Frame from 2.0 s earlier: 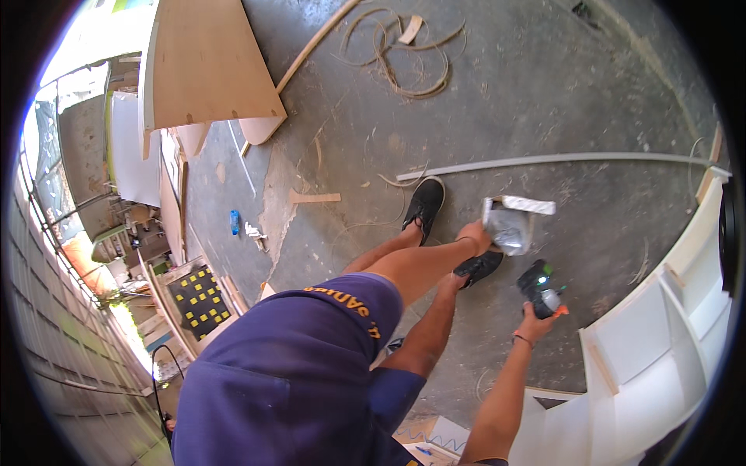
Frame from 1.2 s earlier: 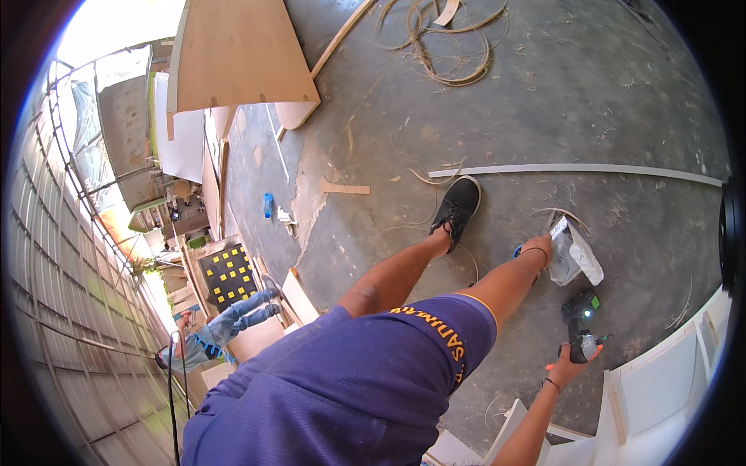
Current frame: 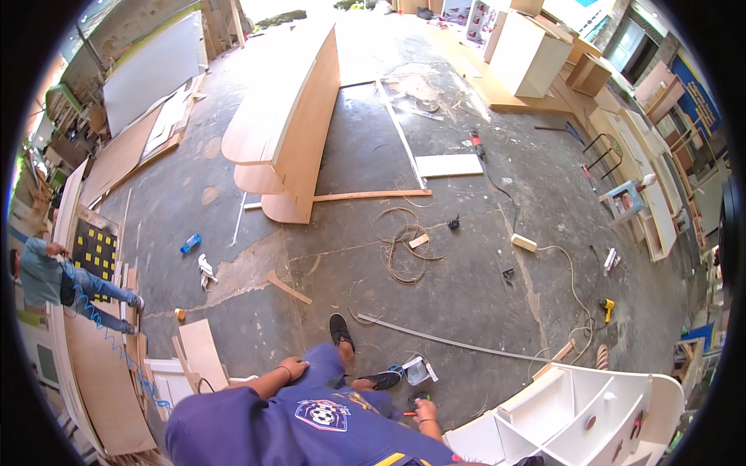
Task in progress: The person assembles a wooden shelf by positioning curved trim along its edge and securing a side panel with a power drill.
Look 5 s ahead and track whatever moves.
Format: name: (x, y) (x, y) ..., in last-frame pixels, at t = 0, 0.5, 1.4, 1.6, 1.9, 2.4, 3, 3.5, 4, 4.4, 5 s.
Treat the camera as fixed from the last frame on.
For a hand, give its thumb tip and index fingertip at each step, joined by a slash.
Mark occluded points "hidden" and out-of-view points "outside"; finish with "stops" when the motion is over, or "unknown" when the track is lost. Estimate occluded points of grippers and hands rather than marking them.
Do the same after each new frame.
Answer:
left hand: (307, 363)/(301, 363) (280, 308)/(282, 312) (302, 224)/(302, 231) (315, 210)/(313, 217) (325, 155)/(326, 161) (373, 94)/(370, 95) (393, 68)/(389, 74) (399, 33)/(396, 37) (416, 20)/(416, 27) (421, 9)/(418, 14) (421, 9)/(414, 10)
right hand: (416, 399)/(418, 403) (414, 352)/(418, 353) (435, 173)/(439, 177) (430, 131)/(433, 135) (447, 149)/(448, 154) (455, 138)/(456, 142) (463, 57)/(464, 59) (463, 64)/(464, 66) (465, 32)/(466, 33) (458, 30)/(460, 32) (460, 52)/(468, 55)

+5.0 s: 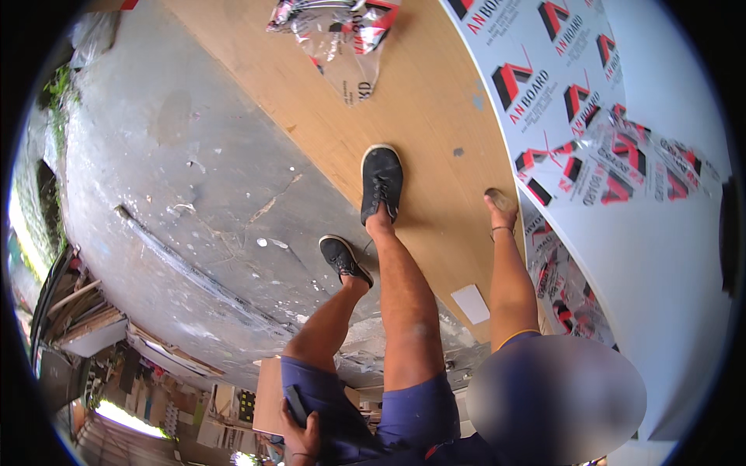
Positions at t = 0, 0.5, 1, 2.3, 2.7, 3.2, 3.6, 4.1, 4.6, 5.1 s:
small brown roll: (495, 197) (440, 145) (263, 17) hidden hidden hidden hidden (252, 181) stops
left hand: (316, 413)/(286, 396) (281, 403)/(248, 384) (279, 402)/(261, 385) (289, 381)/(316, 354) (333, 396)/(344, 369) (313, 367)/(306, 340) (355, 349)/(353, 326) (415, 360)/(409, 341) (360, 310)/(355, 291) (396, 332)/(388, 314)
right hand: (491, 202)/(515, 205) (443, 159)/(458, 133) (266, 23)/outside (251, 340)/(243, 315) (148, 285)/(146, 270) (224, 365)/(223, 359) (285, 388)/(292, 387) (375, 400)/(375, 393) (392, 396)/(393, 392) (398, 399)/(395, 392)

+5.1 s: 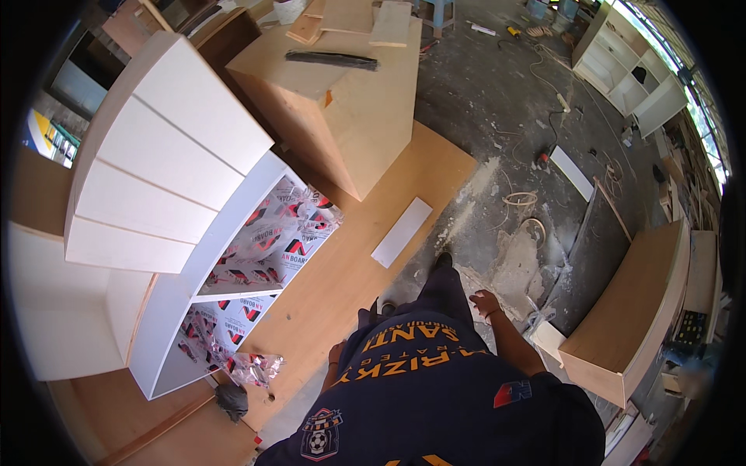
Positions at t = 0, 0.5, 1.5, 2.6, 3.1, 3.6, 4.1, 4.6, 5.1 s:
rectangular plywood piece: (349, 14) (349, 14) (349, 14) (345, 20) (330, 12) (300, 2) (404, 9) (465, 191) (397, 244)
squarish plywood piece: hidden hidden hidden hidden (362, 16) (343, 14) (456, 46) (505, 202) (464, 206)
left hand: (348, 344)/(346, 346) (371, 276)/(366, 283) (336, 50)/(333, 48) (325, 26)/(325, 29) (304, 19)/(302, 22) (272, 16)/(266, 19) (361, 9)/(352, 6) (439, 186)/(436, 187) (379, 267)/(383, 267)
right hand: (467, 298)/(469, 296) (490, 328)/(490, 323) (475, 322)/(478, 317) (500, 233)/(503, 228) (492, 204)/(495, 206) (481, 164)/(483, 162) (493, 58)/(484, 59) (526, 198)/(520, 200) (480, 195)/(482, 195)

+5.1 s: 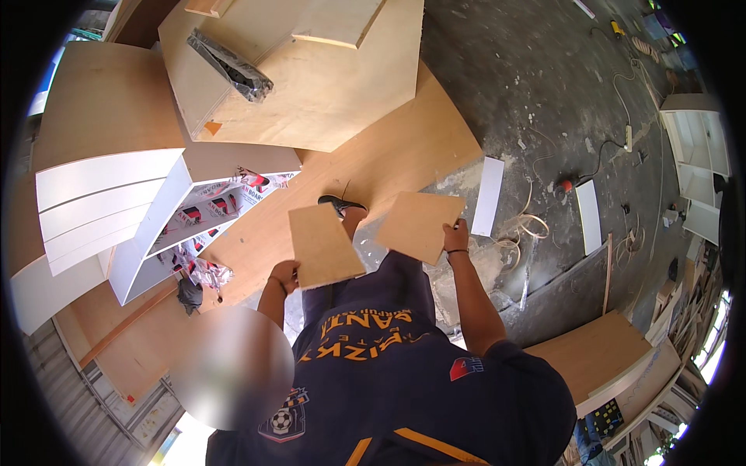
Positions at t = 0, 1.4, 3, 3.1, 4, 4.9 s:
rectangular plywood piece: (324, 245) (263, 286) (266, 248) stops
squarish plywood piece: (420, 226) (401, 148) stops
left hand: (298, 262)/(304, 262) (254, 301)/(257, 304) (251, 321)/(255, 321) (242, 322)/(246, 322) (274, 311)/(277, 309) (371, 381)/(376, 377)
right hand: (444, 224)/(450, 221) (421, 302)/(423, 299) (328, 393)/(334, 390) (323, 390)/(331, 387) (299, 388)/(300, 384) (325, 417)/(326, 413)

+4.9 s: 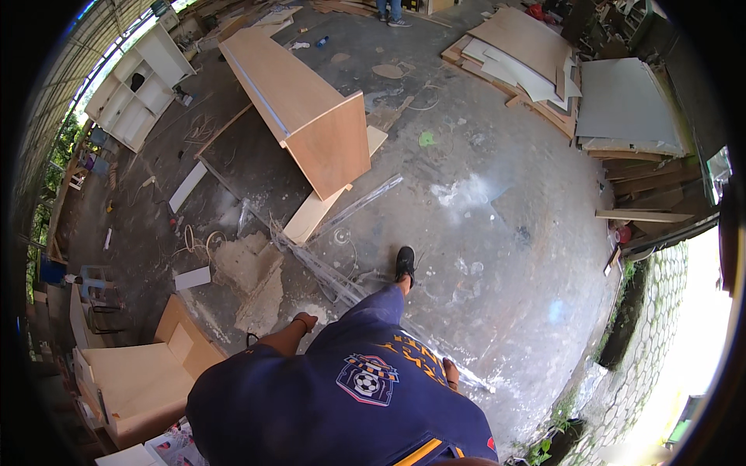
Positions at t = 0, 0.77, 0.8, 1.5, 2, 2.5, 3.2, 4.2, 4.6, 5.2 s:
left hand: (313, 327)/(310, 323) (382, 177)/(378, 185) (385, 171)/(382, 181) (364, 90)/(366, 97) (317, 80)/(323, 86) (258, 97)/(263, 109) (241, 115)/(250, 133) (244, 115)/(254, 130) (249, 109)/(251, 119) (263, 106)/(258, 115)
right hand: (447, 358)/(446, 355) (497, 242)/(494, 242) (502, 235)/(499, 237) (457, 81)/(456, 84) (416, 72)/(416, 75) (339, 36)/(339, 40) (347, 47)/(350, 49) (347, 46)/(350, 49) (295, 46)/(291, 46) (251, 71)/(245, 68)

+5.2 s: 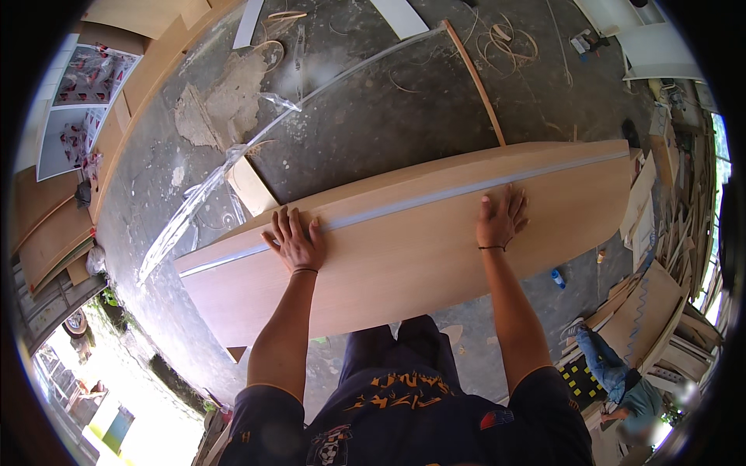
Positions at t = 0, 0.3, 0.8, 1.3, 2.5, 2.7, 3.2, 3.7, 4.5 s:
right hand: (484, 196)/(509, 184) (487, 200)/(513, 189) (491, 200)/(518, 188) (491, 199)/(518, 187) (490, 199)/(518, 185) (489, 200)/(517, 187) (479, 196)/(506, 184) (439, 268)/(456, 247) (431, 367)/(436, 360)

